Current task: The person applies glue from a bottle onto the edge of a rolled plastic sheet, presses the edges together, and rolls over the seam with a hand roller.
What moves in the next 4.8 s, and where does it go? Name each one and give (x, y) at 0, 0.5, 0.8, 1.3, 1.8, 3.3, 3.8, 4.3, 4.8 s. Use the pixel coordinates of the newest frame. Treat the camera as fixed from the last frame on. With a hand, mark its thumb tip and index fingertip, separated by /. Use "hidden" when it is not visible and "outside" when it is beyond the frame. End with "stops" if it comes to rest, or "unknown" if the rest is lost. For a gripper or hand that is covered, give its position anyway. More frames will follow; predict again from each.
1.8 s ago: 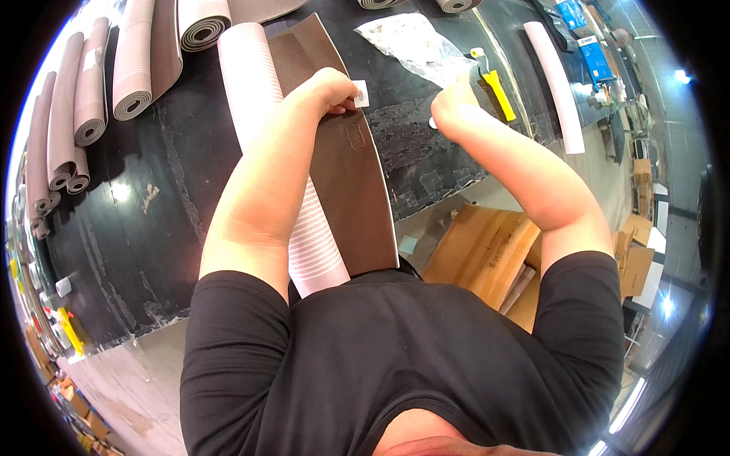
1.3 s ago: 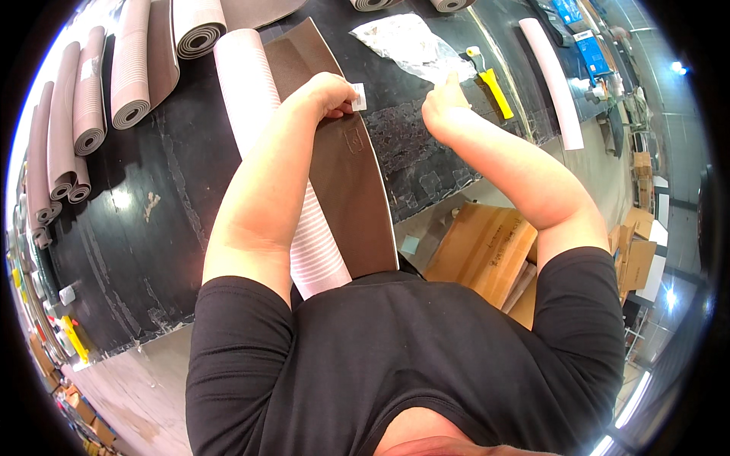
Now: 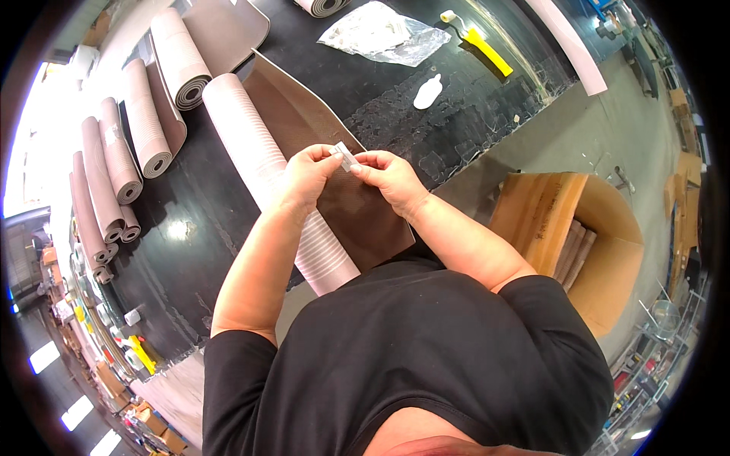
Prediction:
small white label: (344, 156) (342, 163) (339, 150) (344, 145) (344, 144) (342, 143) (342, 144) (336, 141) (336, 141)
left hand: (341, 156)/(342, 157) (332, 160)/(327, 157) (330, 149)/(329, 144) (334, 143)/(329, 137) (338, 142)/(335, 137) (333, 135)/(325, 128) (336, 131)/(322, 121) (317, 110)/(321, 107) (314, 112)/(329, 99)
right hand: (355, 168)/(355, 161) (353, 171)/(355, 166) (358, 180)/(360, 169) (361, 178)/(351, 157) (360, 177)/(350, 156) (360, 179)/(352, 156) (359, 179)/(350, 154) (463, 95)/(466, 83) (486, 63)/(499, 67)

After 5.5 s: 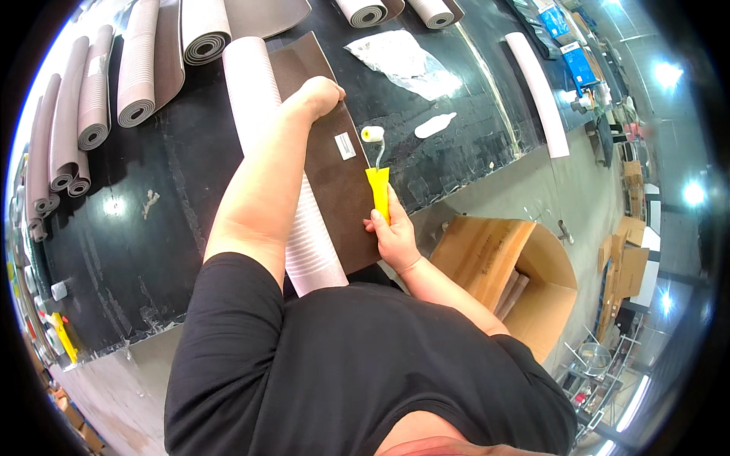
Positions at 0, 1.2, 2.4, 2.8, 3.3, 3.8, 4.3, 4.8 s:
yellow-handled hand roller: (379, 182) (364, 172) (369, 189) (370, 193) (360, 162) (362, 166) (374, 195) (369, 178)
right hand: (375, 211)/(382, 182) (372, 200)/(374, 173) (375, 219)/(379, 191) (376, 224)/(380, 196) (368, 189)/(371, 165) (371, 191)/(374, 166) (384, 223)/(386, 200) (380, 205)/(382, 182)

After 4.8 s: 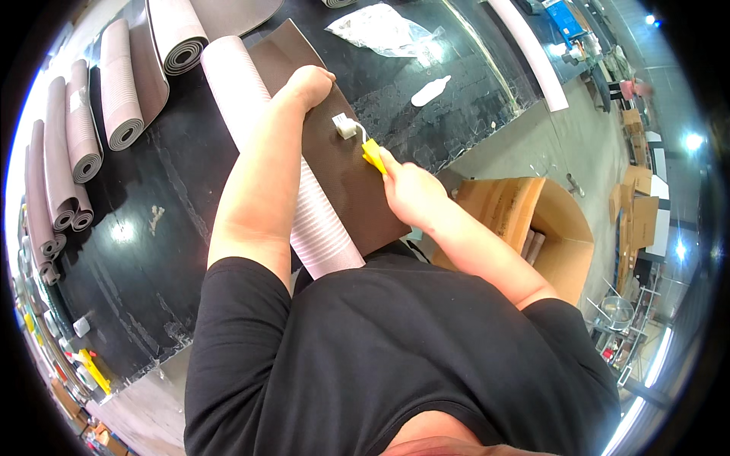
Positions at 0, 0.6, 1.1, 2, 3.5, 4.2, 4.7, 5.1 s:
rolled pink and brown mat: (303, 146) (302, 147) (300, 152) (280, 157) outside stops
rolled pink and brown mat: (533, 48) (533, 48) (533, 48) (533, 48) (517, 55) (528, 67) (494, 50) (302, 135)
yellow-handled hand roller: (372, 153) (364, 136) (375, 157) (385, 156) (569, 93) (581, 108) (585, 97) (392, 118)
left hand: (327, 81)/(336, 80) (324, 84)/(334, 81) (325, 85)/(332, 83) (283, 189)/(251, 169) outside (551, 74)/(538, 64) (560, 77)/(536, 49) (296, 132)/(282, 126)
right hand: (387, 178)/(385, 155) (381, 161)/(377, 140) (392, 182)/(387, 158) (375, 208)/(381, 148) (555, 102)/(555, 102) (560, 113)/(561, 110) (542, 106)/(542, 93) (375, 143)/(375, 126)

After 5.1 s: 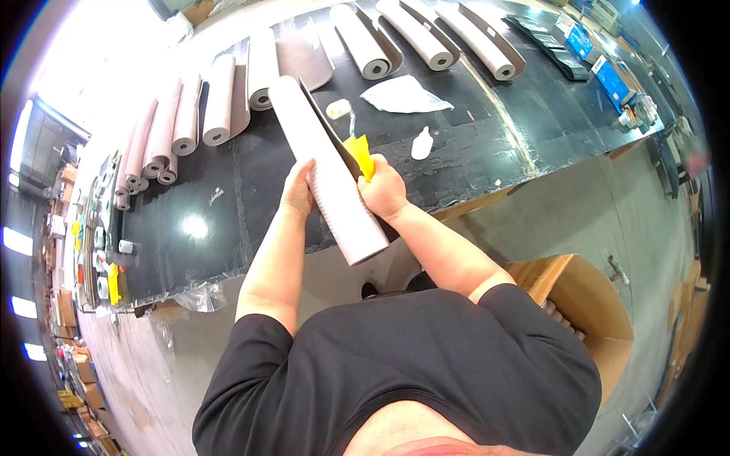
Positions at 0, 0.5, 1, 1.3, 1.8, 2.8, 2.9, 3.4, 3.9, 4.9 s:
rolled pink and brown mat: (331, 171) (325, 195) (329, 187) (326, 188) (326, 188) (329, 192) (331, 190) (321, 202) (316, 198) (324, 198)
yellow-handled hand roller: (359, 152) (376, 167) (479, 165) (461, 162) stops
small white label: hidden hidden hidden hidden hidden (414, 98) (366, 138) (355, 192) (351, 186) (344, 155)
left hand: (310, 158)/(311, 158) (331, 202)/(330, 179) (349, 172)/(354, 156) (350, 171)/(357, 153) (353, 173)/(358, 155) (351, 172)/(358, 150) (353, 171)/(356, 145) (324, 187)/(331, 172) (351, 186)/(349, 184) (343, 156)/(345, 158)
right hand: (362, 177)/(367, 165) (376, 189)/(384, 181) (466, 182)/(485, 166) (448, 131)/(450, 126) (415, 116)/(416, 109) (416, 102)/(408, 103) (379, 138)/(369, 140) (359, 192)/(356, 194) (350, 189)/(351, 191) (406, 175)/(423, 160)

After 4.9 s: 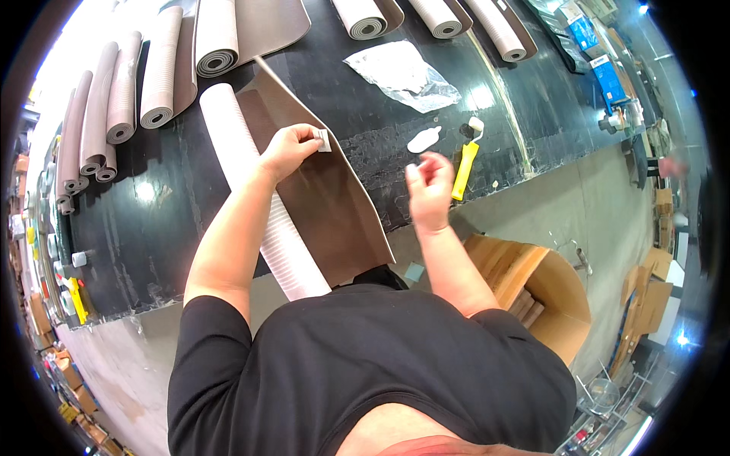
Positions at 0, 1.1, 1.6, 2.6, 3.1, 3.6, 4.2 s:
rolled pink and brown mat: (294, 188) (299, 180) (303, 180) (303, 178) (304, 176) (301, 176) (299, 181)
white glue bottle: (423, 140) (349, 186) (370, 151) (374, 131) (376, 149) (370, 149) (367, 150)
small white label: (323, 140) (340, 120) stops
left hand: (322, 143)/(324, 143) (342, 121)/(345, 122) (344, 120)/(347, 122) (347, 120)/(347, 123) (344, 118)/(346, 121) stops
right hand: (400, 172)/(421, 155) (360, 190)/(346, 174) (390, 143)/(365, 140) (388, 123)/(359, 116) (366, 152)/(364, 145) (350, 152)/(352, 150) (348, 151)/(350, 152)

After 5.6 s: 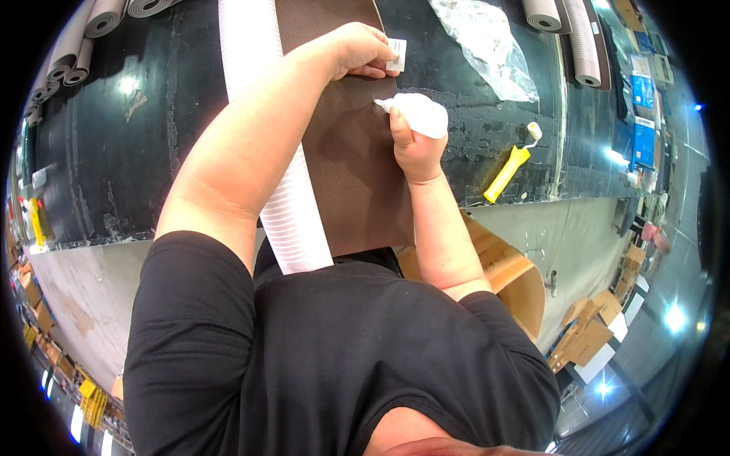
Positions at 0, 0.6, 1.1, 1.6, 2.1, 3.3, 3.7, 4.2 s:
white glue bottle: (419, 114) (422, 120) (416, 110) (418, 115) (429, 109) (427, 109) (429, 113) (430, 126)
right hand: (392, 109)/(395, 104) (394, 117)/(396, 114) (389, 106)/(393, 100) (388, 112)/(393, 107) (401, 104)/(400, 102) (404, 100)/(402, 98) (402, 105)/(405, 102) (403, 119)/(406, 118)

